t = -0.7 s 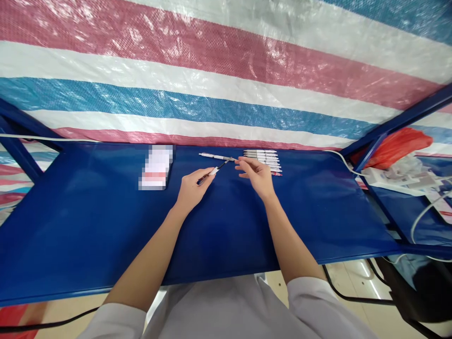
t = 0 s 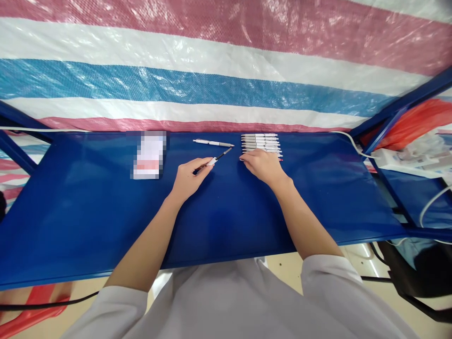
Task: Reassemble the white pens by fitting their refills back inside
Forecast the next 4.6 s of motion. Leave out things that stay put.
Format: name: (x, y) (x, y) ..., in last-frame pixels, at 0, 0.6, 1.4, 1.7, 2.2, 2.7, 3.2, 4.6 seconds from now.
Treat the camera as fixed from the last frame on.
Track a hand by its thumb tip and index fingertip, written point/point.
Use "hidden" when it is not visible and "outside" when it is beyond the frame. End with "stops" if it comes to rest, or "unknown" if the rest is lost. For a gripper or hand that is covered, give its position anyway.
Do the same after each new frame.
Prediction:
white click pen: (210, 164) (209, 162) (200, 158) (201, 158) (201, 158) (202, 159) (203, 160) (214, 152)
grey pen grip section: hidden (234, 162) (227, 151) (226, 152) (231, 141) (232, 138) (231, 139) (225, 144)
black pen refill: (223, 154) (223, 153) (211, 145) (211, 146) (212, 149) (215, 151) (216, 151) hidden
left hand: (213, 166)/(215, 160) (212, 166)/(214, 159) (204, 161)/(205, 154) (205, 161)/(205, 155) (203, 162)/(206, 155) (204, 163)/(208, 156) (205, 164)/(208, 157) (214, 156)/(218, 151)
right hand: (248, 159)/(241, 160) (238, 161)/(231, 159) (229, 144)/(229, 138) (229, 145)/(230, 141) (237, 132)/(241, 126) (239, 132)/(245, 126) (239, 133)/(243, 127) (230, 139)/(232, 135)

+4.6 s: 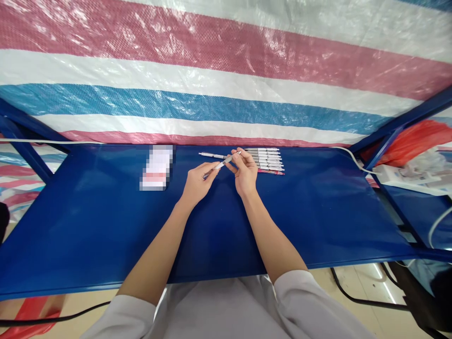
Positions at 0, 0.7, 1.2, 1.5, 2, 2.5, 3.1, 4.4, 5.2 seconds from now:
white click pen: (220, 166) (221, 173) (222, 173) (221, 174) (222, 179) (222, 175) (222, 179) (224, 175) (223, 176)
left hand: (219, 170)/(223, 164) (220, 178)/(222, 173) (220, 180)/(223, 174) (220, 179)/(223, 173) (222, 184)/(225, 183) (221, 181)/(223, 175) (222, 184)/(226, 182) (223, 181)/(224, 176) (224, 182)/(224, 176)
right hand: (234, 155)/(237, 151) (232, 161)/(236, 157) (232, 160)/(236, 159) (233, 159)/(238, 158) (234, 164)/(234, 162) (234, 160)/(239, 163) stops

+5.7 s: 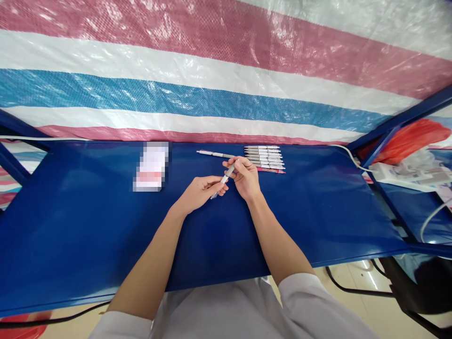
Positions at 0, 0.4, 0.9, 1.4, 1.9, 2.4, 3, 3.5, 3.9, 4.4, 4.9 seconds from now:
white click pen: (225, 179) (224, 176) (225, 180) (225, 179) (225, 179) (224, 182) (224, 175) (225, 178) (224, 175) (224, 173) (203, 162)
left hand: (226, 184)/(229, 184) (223, 182)/(224, 177) (225, 185)/(228, 185) (226, 184)/(229, 184) (227, 185)/(227, 183) (226, 185)/(229, 191) (222, 180)/(225, 177) (226, 183)/(227, 190) (223, 181)/(226, 183) (222, 178)/(225, 175) (209, 166)/(209, 165)

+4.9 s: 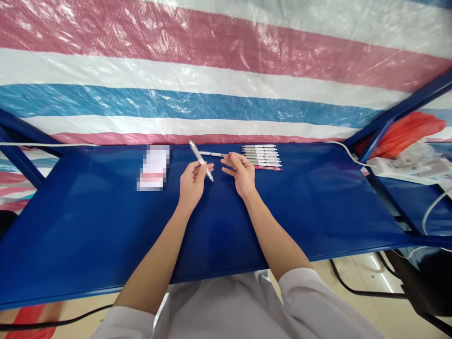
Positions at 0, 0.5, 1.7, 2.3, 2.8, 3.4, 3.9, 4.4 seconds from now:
white click pen: (201, 161) (199, 164) (237, 164) stops
left hand: (207, 164)/(207, 163) (205, 162)/(202, 163) (210, 178)/(211, 168) (215, 183)/(215, 167) stops
right hand: (233, 155)/(229, 155) (215, 169)/(214, 163) (262, 151)/(255, 155) (265, 155)/(254, 163) (262, 154)/(255, 162) (263, 156)/(257, 163) stops

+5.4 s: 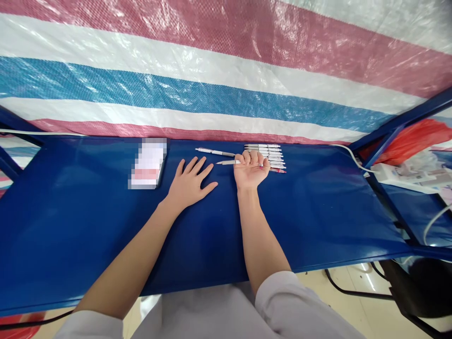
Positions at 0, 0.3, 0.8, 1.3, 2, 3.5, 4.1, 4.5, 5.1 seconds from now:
white click pen: (239, 162) (238, 162) (240, 163) (231, 168) (216, 178) (265, 172) (267, 172) (272, 173) (272, 173)
left hand: (215, 183)/(213, 166) (215, 183)/(213, 166) (213, 179)/(212, 164) (217, 174)/(220, 169) (213, 182)/(214, 180) (218, 186)/(216, 171) (217, 185)/(217, 174) (205, 179)/(206, 169) (204, 182)/(205, 169)
right hand: (266, 156)/(259, 167) (265, 156)/(259, 167) (275, 155)/(260, 166) (267, 153)/(252, 167) (224, 183)/(214, 178) (263, 172)/(254, 172) (265, 170)/(256, 169) (226, 178)/(221, 169) (217, 184)/(215, 172)

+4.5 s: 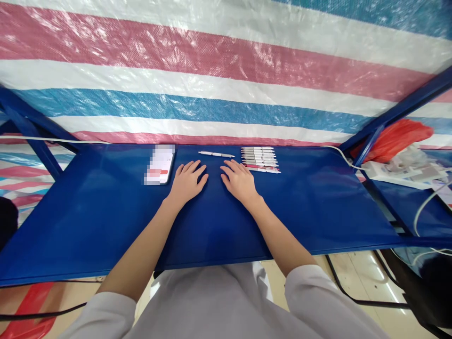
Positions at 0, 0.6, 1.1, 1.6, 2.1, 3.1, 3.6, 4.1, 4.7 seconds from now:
white click pen: (217, 154) (217, 154) (217, 154) (218, 158) (219, 159) (225, 159) stops
left hand: (206, 176)/(207, 168) (206, 179)/(206, 168) (212, 160)/(215, 154) (214, 158)/(217, 157) (215, 158)/(219, 157) (225, 165)/(223, 161) (222, 166)/(223, 164) stops
right hand: (224, 174)/(220, 167) (216, 180)/(215, 170) (218, 178)/(217, 169) (218, 178)/(217, 170) (218, 178)/(216, 169) (232, 148)/(234, 149) (229, 148)/(234, 152) (230, 148)/(229, 148) (231, 149)/(231, 145)

